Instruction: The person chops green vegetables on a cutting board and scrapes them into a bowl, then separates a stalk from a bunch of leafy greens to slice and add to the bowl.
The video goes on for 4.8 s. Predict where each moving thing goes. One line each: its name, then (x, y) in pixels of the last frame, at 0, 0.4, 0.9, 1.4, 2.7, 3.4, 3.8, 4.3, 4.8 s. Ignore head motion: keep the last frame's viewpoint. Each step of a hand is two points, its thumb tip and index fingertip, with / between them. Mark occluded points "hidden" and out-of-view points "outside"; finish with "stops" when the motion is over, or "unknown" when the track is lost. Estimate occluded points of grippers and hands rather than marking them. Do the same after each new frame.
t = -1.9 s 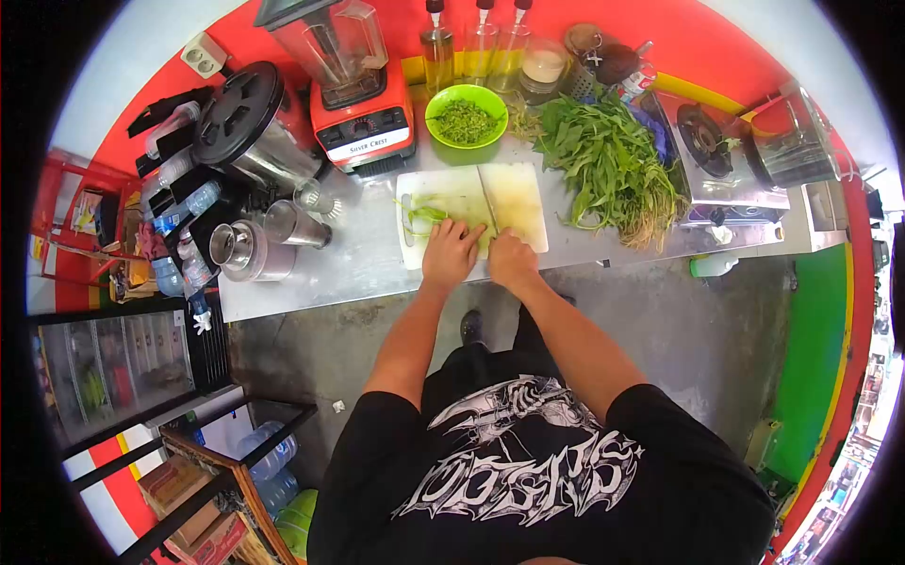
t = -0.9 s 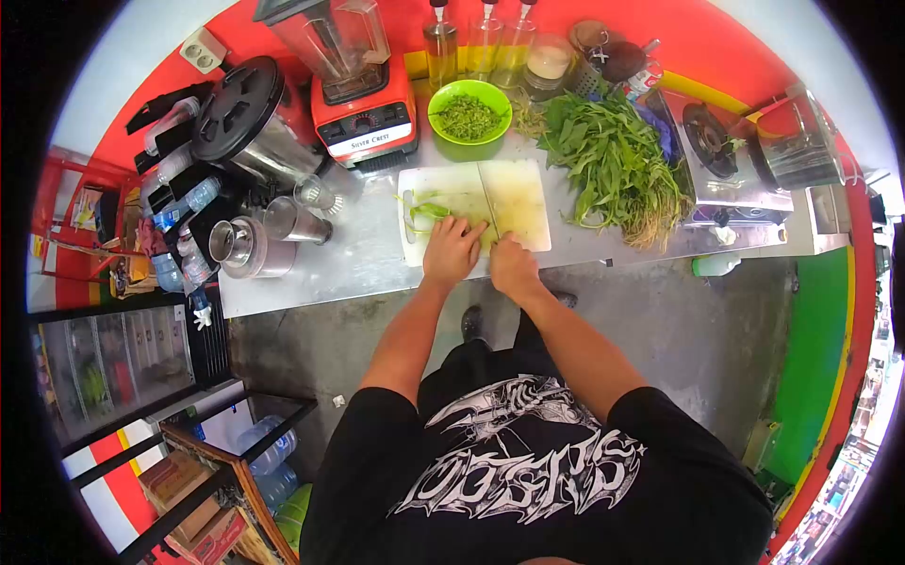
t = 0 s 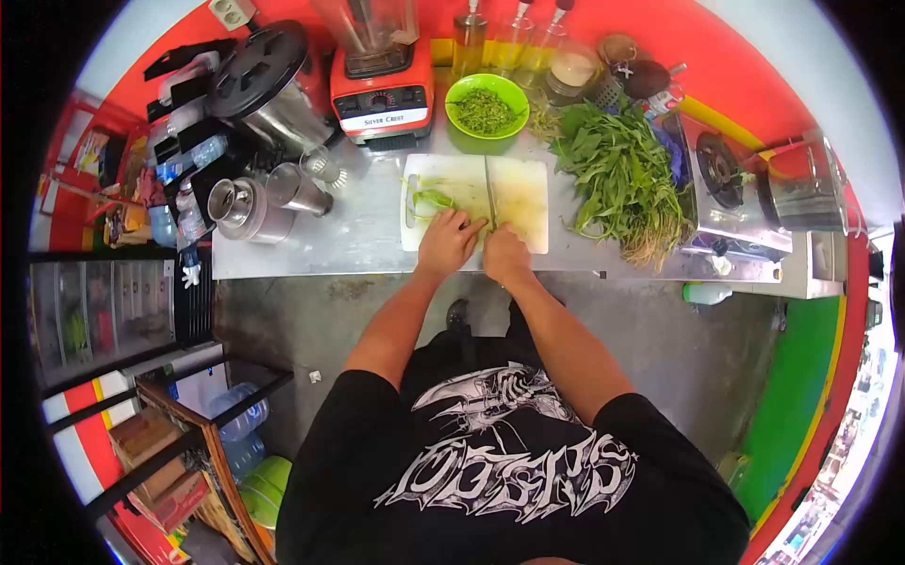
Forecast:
kitchen knife: (492, 202) (521, 201) (509, 198) (491, 207) (489, 208) (487, 205) stops
right hand: (490, 232)/(502, 234) (516, 231)/(531, 234) (505, 233)/(519, 233) (500, 256)/(508, 248) (499, 264)/(507, 246) (496, 257)/(503, 242) (494, 262)/(502, 246) (488, 261)/(498, 247) (488, 252)/(497, 236)

